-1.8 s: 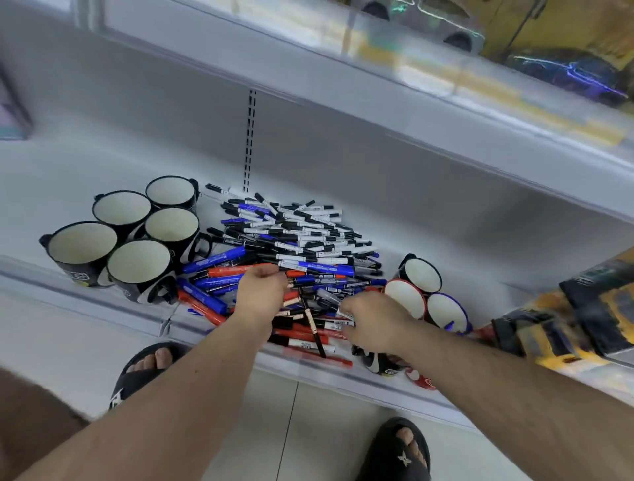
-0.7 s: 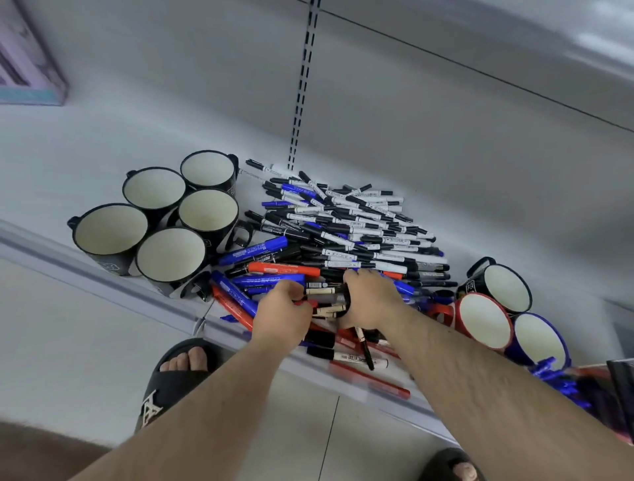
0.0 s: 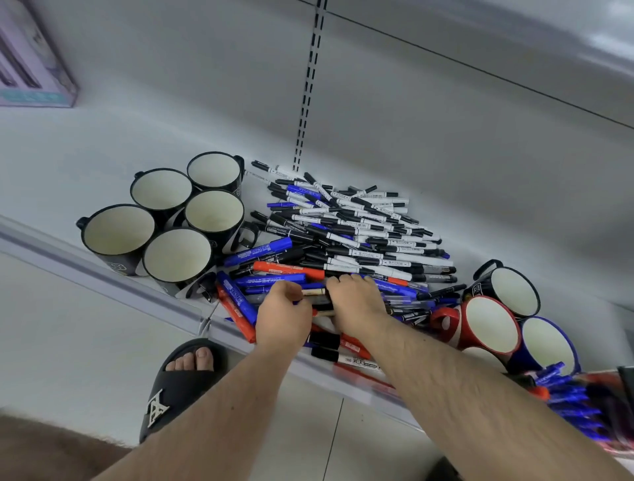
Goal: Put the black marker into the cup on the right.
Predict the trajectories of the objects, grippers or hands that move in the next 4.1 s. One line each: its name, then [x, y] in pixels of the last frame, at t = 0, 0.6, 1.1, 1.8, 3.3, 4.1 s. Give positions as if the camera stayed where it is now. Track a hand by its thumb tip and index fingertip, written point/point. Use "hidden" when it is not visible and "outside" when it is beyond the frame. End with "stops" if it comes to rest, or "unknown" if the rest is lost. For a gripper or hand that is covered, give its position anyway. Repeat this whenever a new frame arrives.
bunch of assorted pens: [322, 297] [352, 240] [341, 218] [350, 254] [422, 308] [451, 370]
black marker with cream label: hidden hidden hidden [462, 242] [574, 323] [566, 344]
black marker with cream label: hidden hidden hidden [369, 280] [442, 304] [521, 329]
left hand: [300, 300]/[302, 289] [294, 286]/[295, 275] [388, 208]/[363, 230] [336, 213]/[359, 224] [451, 341]/[438, 328] [498, 363]/[505, 363]
right hand: [317, 317]/[332, 285] [359, 274]/[358, 259] [357, 277]/[347, 242] [447, 260]/[424, 193] [529, 240]/[515, 220] [570, 269]/[542, 274]

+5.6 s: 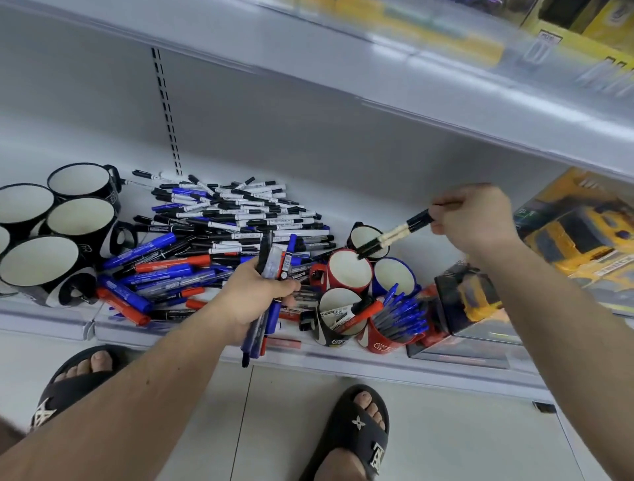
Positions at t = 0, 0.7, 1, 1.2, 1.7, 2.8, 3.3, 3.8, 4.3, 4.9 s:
bunch of assorted pens: [269, 293] [293, 287] [277, 286] [263, 275] [255, 264] [284, 295] [290, 303] [271, 298] [275, 292] [272, 275]
black marker with cream label: [394, 236] [343, 286] [326, 266] [326, 194] [272, 235] [403, 281] hidden hidden hidden hidden
black marker with cream label: [392, 232] [336, 289] [302, 268] [280, 252] [265, 237] [403, 283] hidden hidden hidden hidden
blue-capped thin marker: [285, 268] [319, 272] [285, 258] [264, 250] [254, 244] [292, 267] [308, 283] [340, 231] [295, 270] [331, 234]
red-capped thin marker: hidden hidden hidden hidden hidden [301, 331] [302, 327] [285, 297] [291, 281] [337, 279]
clear pen with blue end: hidden hidden hidden hidden hidden [280, 297] [282, 303] [261, 294] [269, 286] [279, 277]
left hand: [297, 285]/[290, 275] [326, 286]/[329, 276] [306, 274]/[303, 260] [281, 248]/[277, 247] [271, 241]/[262, 238] [309, 269]/[309, 266] [317, 282]/[325, 278] [294, 273]/[304, 256] [285, 240]/[295, 248] [298, 239]/[296, 243]
right hand: [435, 210]/[429, 208] [362, 243]/[359, 240] [357, 235]/[356, 227] [354, 238]/[352, 227] [295, 276]/[295, 261] [419, 275]/[411, 277] [296, 255]/[298, 267] [348, 246]/[338, 248] [310, 281]/[277, 253] [317, 240]/[317, 262]

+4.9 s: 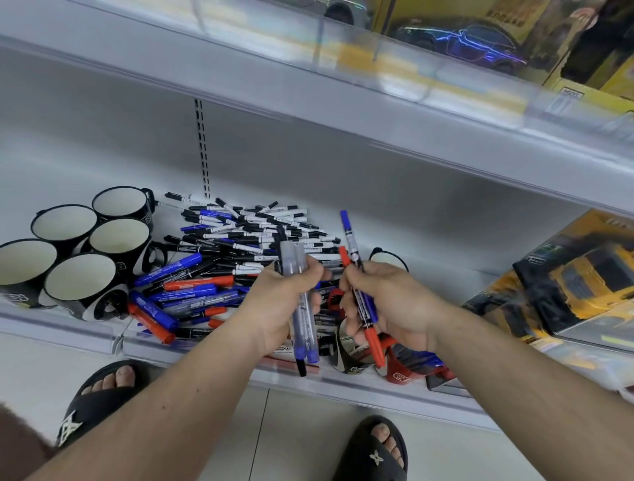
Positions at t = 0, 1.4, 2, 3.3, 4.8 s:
bunch of assorted pens: [299, 300] [284, 306] [294, 318] [309, 326] [279, 294]
blue-capped thin marker: [357, 263] [367, 243] [374, 301] hidden [377, 299]
red-capped thin marker: [362, 307] [361, 258] [376, 307] hidden [381, 305]
clear pen with blue end: [305, 303] [289, 303] [301, 318] [369, 327] [391, 272]
left hand: [325, 266]/[323, 271] [298, 270]/[300, 271] [317, 289]/[318, 288] [356, 292]/[336, 308] [294, 246]/[293, 265]
right hand: [343, 268]/[342, 290] [407, 241]/[405, 235] [399, 296]/[389, 298] [371, 267]/[369, 276] [406, 271]/[405, 271]

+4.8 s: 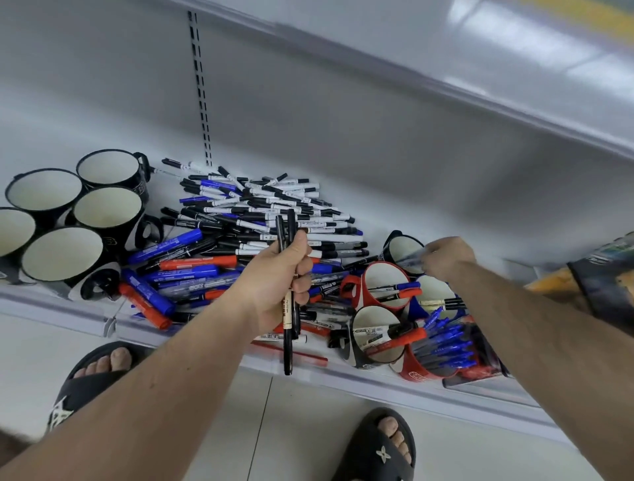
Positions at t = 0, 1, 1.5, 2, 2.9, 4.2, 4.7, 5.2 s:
black marker with cream label: hidden [353, 325] [325, 261] [344, 275] [367, 267] [371, 260] [343, 272] [474, 258]
black marker with cream label: hidden [319, 341] [305, 288] [325, 294] [351, 281] [348, 276] [337, 279] [474, 264]
black marker with cream label: [287, 312] [306, 369] [312, 316] [331, 323] [283, 308] [316, 341] [329, 343] [327, 340]
left hand: [307, 231]/[306, 254] [347, 291]/[377, 309] [302, 235]/[331, 223] [335, 239]/[359, 223] [332, 252]/[322, 243] [355, 272]/[356, 275] [362, 272]/[367, 273] [338, 258]/[346, 269]
right hand: [431, 260]/[428, 260] [368, 258]/[369, 256] [357, 292]/[363, 279] [356, 317]/[355, 301] [377, 311]/[366, 305] [374, 303]/[362, 306] [375, 315]/[363, 309] [527, 253]/[509, 252]

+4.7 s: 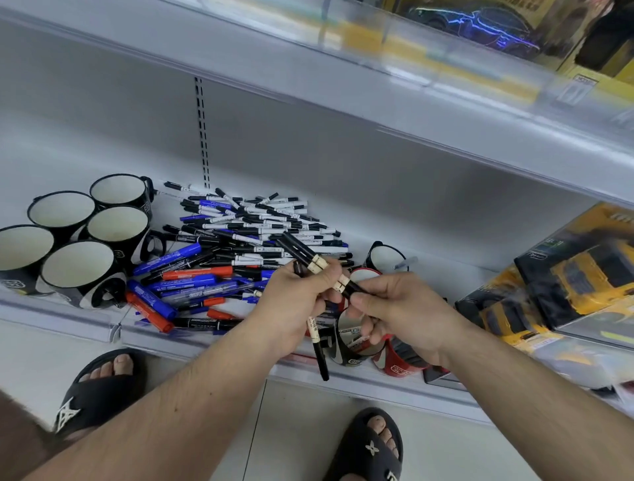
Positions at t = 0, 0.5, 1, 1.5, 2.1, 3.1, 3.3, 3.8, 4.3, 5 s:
black marker with cream label: [322, 266] [432, 255] [418, 304] hidden hidden hidden hidden [404, 295] stops
black marker with cream label: [317, 271] [432, 260] [418, 307] hidden hidden hidden hidden [404, 299] stops
black marker with cream label: [313, 327] [313, 328] [323, 312] [314, 329] [368, 270] [412, 301] [410, 301] [404, 301] stops
bunch of assorted pens: hidden hidden hidden hidden hidden hidden hidden hidden [307, 285] [290, 263]
left hand: [339, 267]/[343, 268] [319, 258]/[327, 267] [318, 276]/[334, 260] [340, 270]/[354, 266] [339, 278]/[347, 284] [312, 285]/[306, 263] [268, 276]/[260, 261] [237, 273]/[227, 263] [232, 277]/[223, 269] [237, 281]/[228, 273]
right hand: [351, 302]/[341, 298] [477, 250]/[464, 250] [428, 298]/[429, 296] [329, 253]/[338, 270] [408, 254]/[401, 260] [436, 300]/[426, 295] [381, 274]/[373, 267] [309, 339]/[308, 270] [293, 322]/[289, 279] [282, 268]/[280, 259]

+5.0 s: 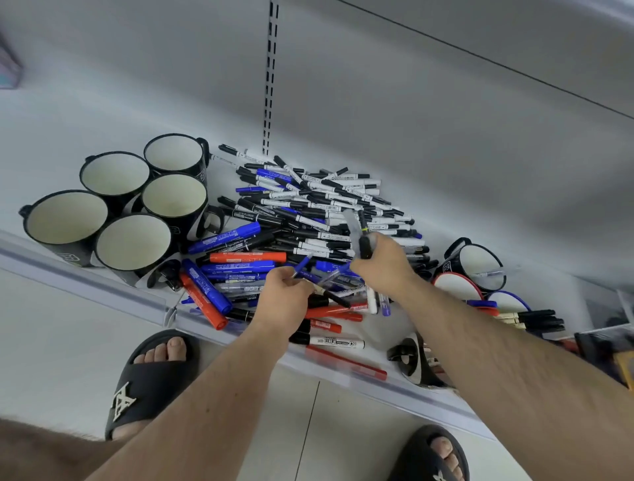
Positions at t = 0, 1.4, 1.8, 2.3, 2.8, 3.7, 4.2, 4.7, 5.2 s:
bunch of assorted pens: [367, 260] [487, 308] [478, 367] [463, 369] [444, 343] [420, 336] [421, 348] [422, 347] [435, 356]
red and blue thin pens: [302, 268] [413, 390] [401, 313] [459, 321] [440, 304] [413, 281] [420, 315] [410, 311] [416, 319]
clear pen with blue end: hidden hidden hidden hidden hidden [488, 316] [501, 314] [504, 330] [461, 364]
left hand: [307, 278]/[294, 265] [451, 382]/[465, 396] [467, 315]/[433, 341] [473, 408]/[488, 382] [430, 387]/[441, 361] [446, 340]/[454, 334] [460, 375]/[462, 349] [463, 371]/[440, 366] [482, 369]/[478, 375]
right hand: [355, 264]/[355, 254] [477, 270]/[479, 262] [459, 330]/[447, 318] [481, 281]/[436, 299] [519, 276]/[440, 290] [440, 328]/[446, 323] [452, 319]/[458, 310] [503, 288]/[480, 292] [467, 321]/[473, 267]

